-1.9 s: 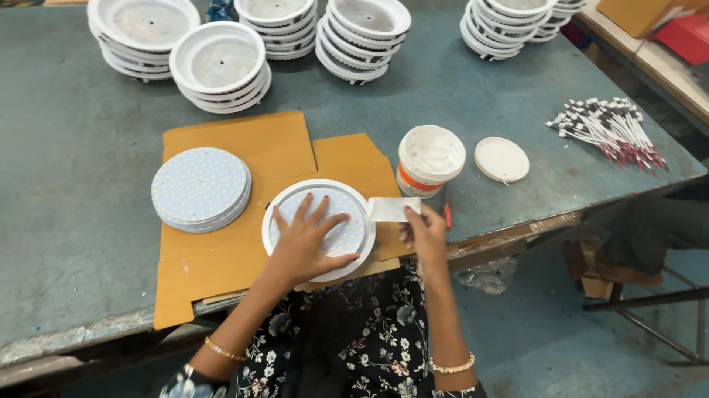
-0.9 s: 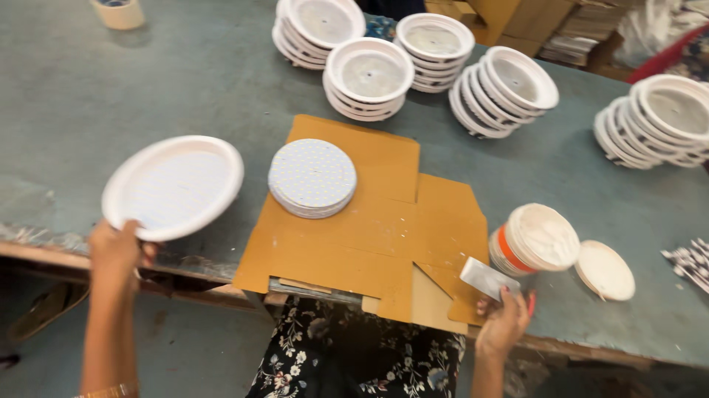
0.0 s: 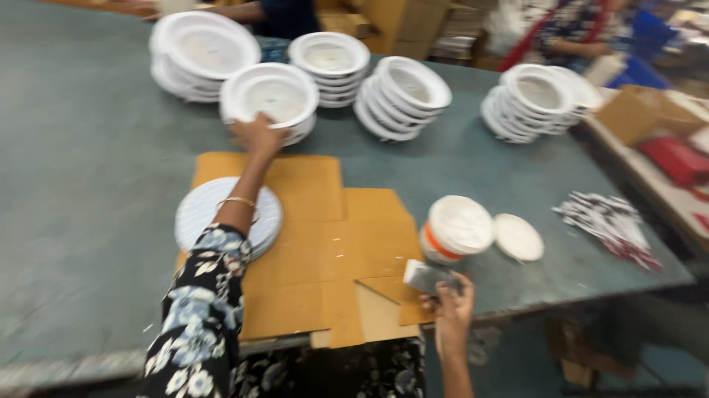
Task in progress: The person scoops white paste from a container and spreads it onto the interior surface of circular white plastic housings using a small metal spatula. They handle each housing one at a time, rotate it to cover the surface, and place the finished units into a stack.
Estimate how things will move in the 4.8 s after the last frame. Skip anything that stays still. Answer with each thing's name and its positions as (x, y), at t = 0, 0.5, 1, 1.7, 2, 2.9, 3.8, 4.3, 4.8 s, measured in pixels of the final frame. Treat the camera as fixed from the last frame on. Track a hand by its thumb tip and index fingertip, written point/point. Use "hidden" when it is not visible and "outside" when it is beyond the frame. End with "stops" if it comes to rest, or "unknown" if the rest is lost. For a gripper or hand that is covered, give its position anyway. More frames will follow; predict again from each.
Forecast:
small flat metal spatula: (430, 279) (498, 209) (466, 224) (499, 205) (508, 210) (447, 211) (369, 299) (405, 275) (387, 273)
round white plastic housing: (269, 96) (298, 115) (355, 281) (355, 285) (353, 284) (349, 285) (353, 291) (375, 305) (378, 305)
left hand: (293, 132)/(272, 120) (301, 124)/(269, 111) (344, 328)/(329, 307) (318, 257)/(304, 269) (314, 257)/(303, 273) (311, 257)/(297, 271) (312, 259)/(303, 274) (350, 279)/(344, 296) (361, 272)/(348, 292)
right hand: (443, 284)/(451, 272) (496, 214)/(501, 200) (470, 234)/(455, 231) (503, 207)/(495, 198) (510, 211)/(507, 203) (465, 209)/(456, 199) (385, 324)/(371, 306) (405, 270)/(408, 275) (382, 279)/(382, 266)

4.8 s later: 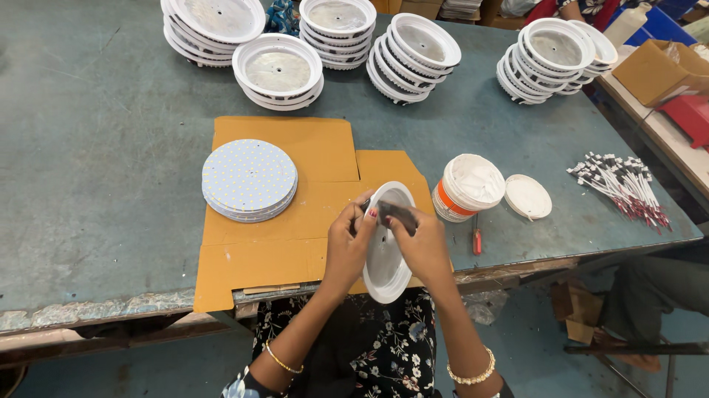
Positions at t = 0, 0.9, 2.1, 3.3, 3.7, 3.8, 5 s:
small flat metal spatula: (395, 214) (411, 243) (409, 273) (402, 211) (413, 231) (408, 229) (422, 261)
left hand: (372, 212)/(359, 230) (373, 195)/(359, 215) (377, 226)/(361, 246) (368, 232)/(358, 254) (362, 223)/(353, 244) stops
right hand: (391, 219)/(391, 208) (418, 249)/(409, 234) (412, 278)/(402, 259) (394, 214)/(398, 212) (406, 229)/(410, 230) (402, 229)/(405, 229) (417, 270)/(407, 255)

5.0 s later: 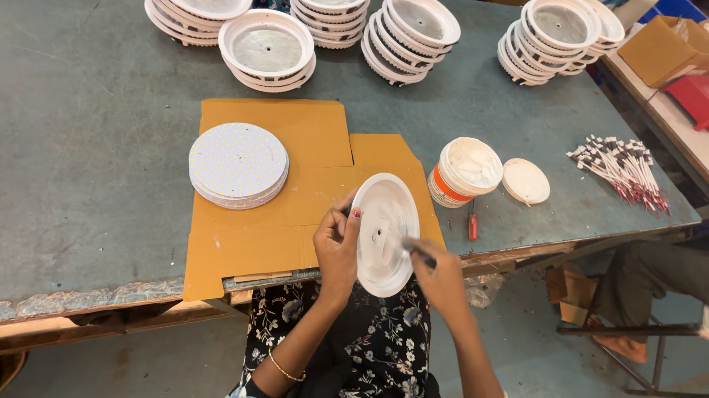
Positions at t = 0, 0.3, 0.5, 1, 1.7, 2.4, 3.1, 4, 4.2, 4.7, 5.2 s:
small flat metal spatula: (417, 250) (405, 267) (389, 272) (369, 257) (393, 244) (371, 245) (465, 152) (470, 149) (473, 149) (478, 143) (363, 183)
round white plastic housing: (383, 234) (386, 236) (389, 235) (386, 232) (399, 236) (398, 235) (394, 229) stops
round LED board with yellow dots: (237, 160) (237, 160) (237, 160) (237, 160) (237, 160) (237, 160) (245, 155) (225, 114) (245, 115) (321, 187) (354, 213)
left hand: (355, 212)/(343, 235) (358, 216)/(347, 240) (361, 219)/(350, 242) (351, 201)/(344, 221) (356, 206)/(349, 227) (339, 193)/(333, 214) (299, 161)/(244, 118) (251, 96)/(208, 76) (206, 94)/(231, 80) (259, 177)/(305, 151) (298, 203)/(340, 180)
right hand: (412, 259)/(402, 244) (401, 269)/(401, 257) (383, 271)/(386, 267) (389, 271)/(363, 249) (403, 248)/(402, 234) (391, 243)/(378, 224) (468, 161)/(475, 145) (470, 155)/(482, 140) (471, 153)/(484, 140) (473, 145)/(482, 136) (371, 208)/(365, 177)

